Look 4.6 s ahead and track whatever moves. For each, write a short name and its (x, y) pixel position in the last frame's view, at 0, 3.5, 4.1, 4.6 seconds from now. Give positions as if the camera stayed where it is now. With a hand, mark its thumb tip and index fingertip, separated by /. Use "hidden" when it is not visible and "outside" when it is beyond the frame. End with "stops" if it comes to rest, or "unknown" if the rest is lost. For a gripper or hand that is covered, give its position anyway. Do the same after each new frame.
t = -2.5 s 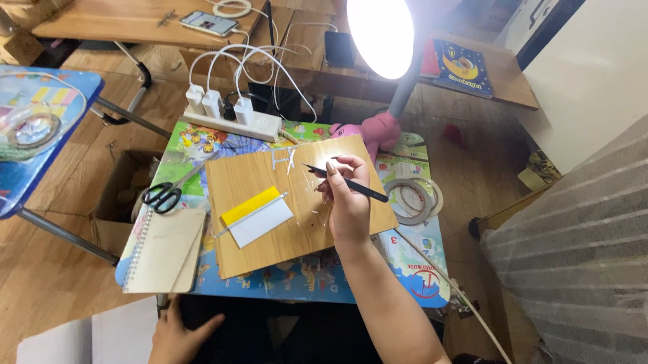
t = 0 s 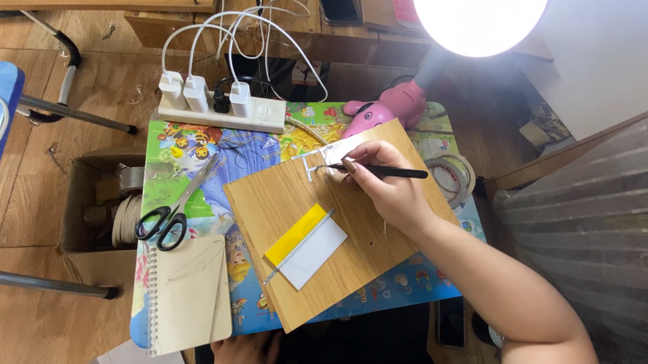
black tweezers: (377, 171) (403, 181) (406, 182) (405, 189)
short thin tape strip: (317, 168) (336, 200) stops
left hand: (282, 343)/(275, 307) (288, 326)/(295, 305) (349, 263)/(339, 197) (322, 203)/(347, 181)
right hand: (350, 165)/(349, 159) (374, 187)/(368, 168) (377, 188)/(370, 168) (378, 196)/(371, 175)

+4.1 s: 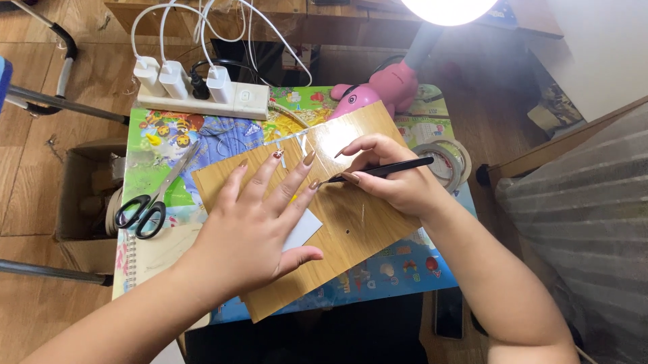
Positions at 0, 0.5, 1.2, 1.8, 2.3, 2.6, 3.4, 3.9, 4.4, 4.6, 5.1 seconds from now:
black tweezers: (383, 170) (381, 177) (381, 178) (379, 166) (375, 143) (370, 146) (370, 143) (375, 138) (350, 212) (338, 214) (337, 218)
short thin tape strip: (311, 191) (310, 193) (309, 192) (309, 191) (308, 185) (311, 189) (319, 177) (314, 180) (309, 184) stops
left hand: (322, 255)/(312, 186) (294, 193)/(320, 169) (308, 182)/(307, 185) (291, 180)/(292, 171) (283, 226)/(286, 179) (290, 240)/(292, 185) (311, 241)/(312, 183) (316, 240)/(311, 185) (301, 212)/(302, 170) (291, 202)/(297, 172) (283, 210)/(296, 173)
right hand: (352, 176)/(345, 155) (353, 185)/(345, 162) (354, 185)/(347, 161) (350, 173)/(347, 151) (343, 157)/(336, 133) (345, 158)/(333, 135) (344, 156)/(334, 130) (343, 145)/(339, 128) (331, 204)/(327, 201) (313, 213)/(325, 209) (312, 222)/(324, 214)

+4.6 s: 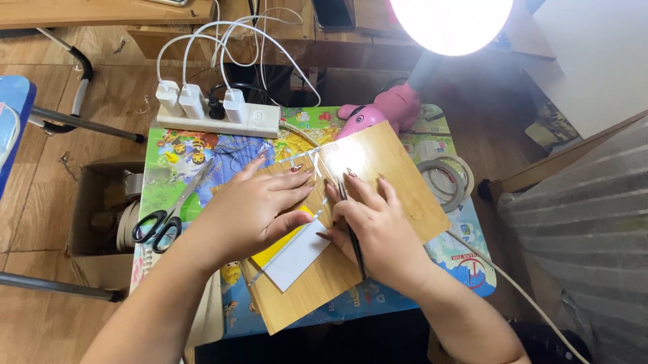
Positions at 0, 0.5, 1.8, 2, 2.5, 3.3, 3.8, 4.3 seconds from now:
black tweezers: (351, 229) (352, 233) (378, 134) (378, 117) (342, 139) (332, 136) (312, 138) (325, 133)
long thin tape strip: (301, 155) (301, 155) (301, 155) (301, 155) (299, 157) (294, 158) (284, 161) (280, 164)
left hand: (309, 217)/(311, 189) (302, 225)/(311, 190) (282, 199)/(283, 152) (281, 195)/(280, 151) (279, 194)/(279, 152) (278, 195)/(278, 153) (278, 194)/(267, 142) (260, 185)/(241, 127)
right hand: (328, 228)/(339, 224) (327, 236)/(338, 229) (362, 119)/(346, 121) (368, 99)/(350, 98) (329, 142)/(338, 138) (312, 147)/(326, 149) (293, 153)/(299, 154) (298, 158)/(308, 153)

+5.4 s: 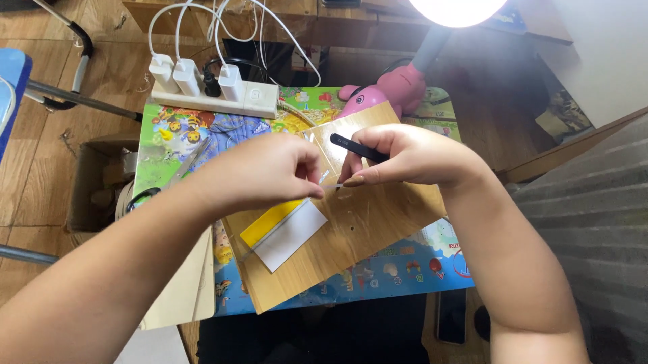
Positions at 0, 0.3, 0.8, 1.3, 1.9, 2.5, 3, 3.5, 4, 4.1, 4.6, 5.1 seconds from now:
black tweezers: (373, 155) (371, 154) (372, 156) (375, 150) (360, 148) (360, 148) (360, 150) (356, 151) stops
long thin tape strip: (334, 189) (330, 189) (337, 195) (340, 177) (328, 176) stops
left hand: (318, 191)/(313, 192) (307, 184)/(310, 172) (323, 201)/(320, 207) (325, 189)/(319, 196) (316, 184)/(314, 188) (294, 177)/(293, 179) (290, 185)/(301, 167) (295, 194)/(301, 173) (312, 241)/(309, 188) (315, 246)/(314, 186) (320, 261)/(321, 189) (320, 256)/(316, 190)
right hand: (355, 180)/(357, 172) (353, 178)/(355, 169) (353, 186)/(352, 176) (349, 169)/(341, 158) (336, 166)/(337, 160) (335, 161)/(344, 167) (333, 161)/(345, 171) (329, 163)/(350, 173) (332, 160)/(351, 173) stops

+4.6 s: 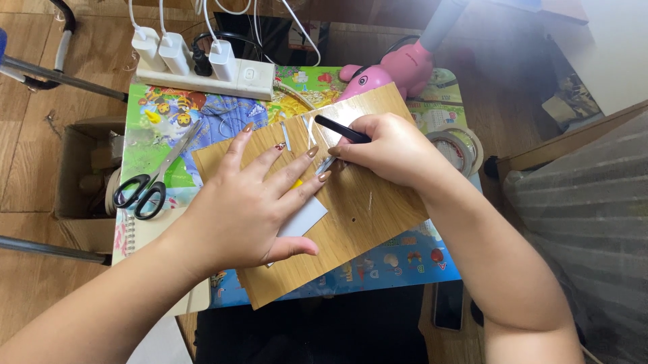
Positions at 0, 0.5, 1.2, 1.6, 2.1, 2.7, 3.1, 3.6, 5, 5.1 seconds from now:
black tweezers: (356, 136) (355, 137) (357, 140) (356, 140) (360, 134) (355, 140) (359, 137) (381, 140) (428, 217) (422, 200)
left hand: (319, 255)/(320, 178) (319, 250)/(314, 178) (322, 247)/(315, 177) (322, 246)/(314, 177) (324, 251)/(314, 177) (311, 247)/(314, 179) (307, 247)/(310, 182) (258, 205)/(315, 172) (293, 196)/(311, 169) (296, 203)/(314, 169)
right hand: (333, 146)/(347, 160) (333, 144)/(350, 159) (331, 149)/(349, 151) (329, 148)/(348, 151) (347, 138)/(354, 132) (320, 151)/(342, 128) (331, 141)/(349, 104) (370, 128)/(353, 105) (401, 187)/(381, 165) (419, 208)/(377, 167)

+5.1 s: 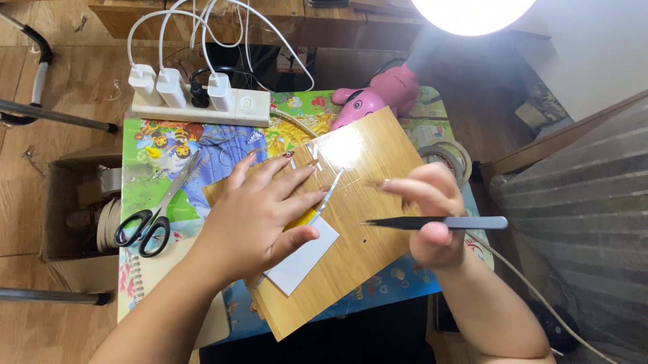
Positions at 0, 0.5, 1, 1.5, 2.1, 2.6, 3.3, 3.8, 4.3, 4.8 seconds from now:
black tweezers: (435, 222) (397, 191) (384, 207) (384, 210) (386, 205) (385, 207) (386, 205) (388, 201) (391, 196) (392, 202)
left hand: (315, 234)/(323, 196) (311, 240)/(326, 204) (293, 226)/(316, 206) stops
right hand: (437, 232)/(387, 192) (368, 190)/(360, 174) (355, 208)/(349, 198) (356, 212)/(349, 204) (356, 206)/(350, 196) (356, 207)/(349, 197) (359, 205)/(351, 195) (360, 200)/(354, 190) (364, 192)/(358, 183) (361, 201)/(356, 188)

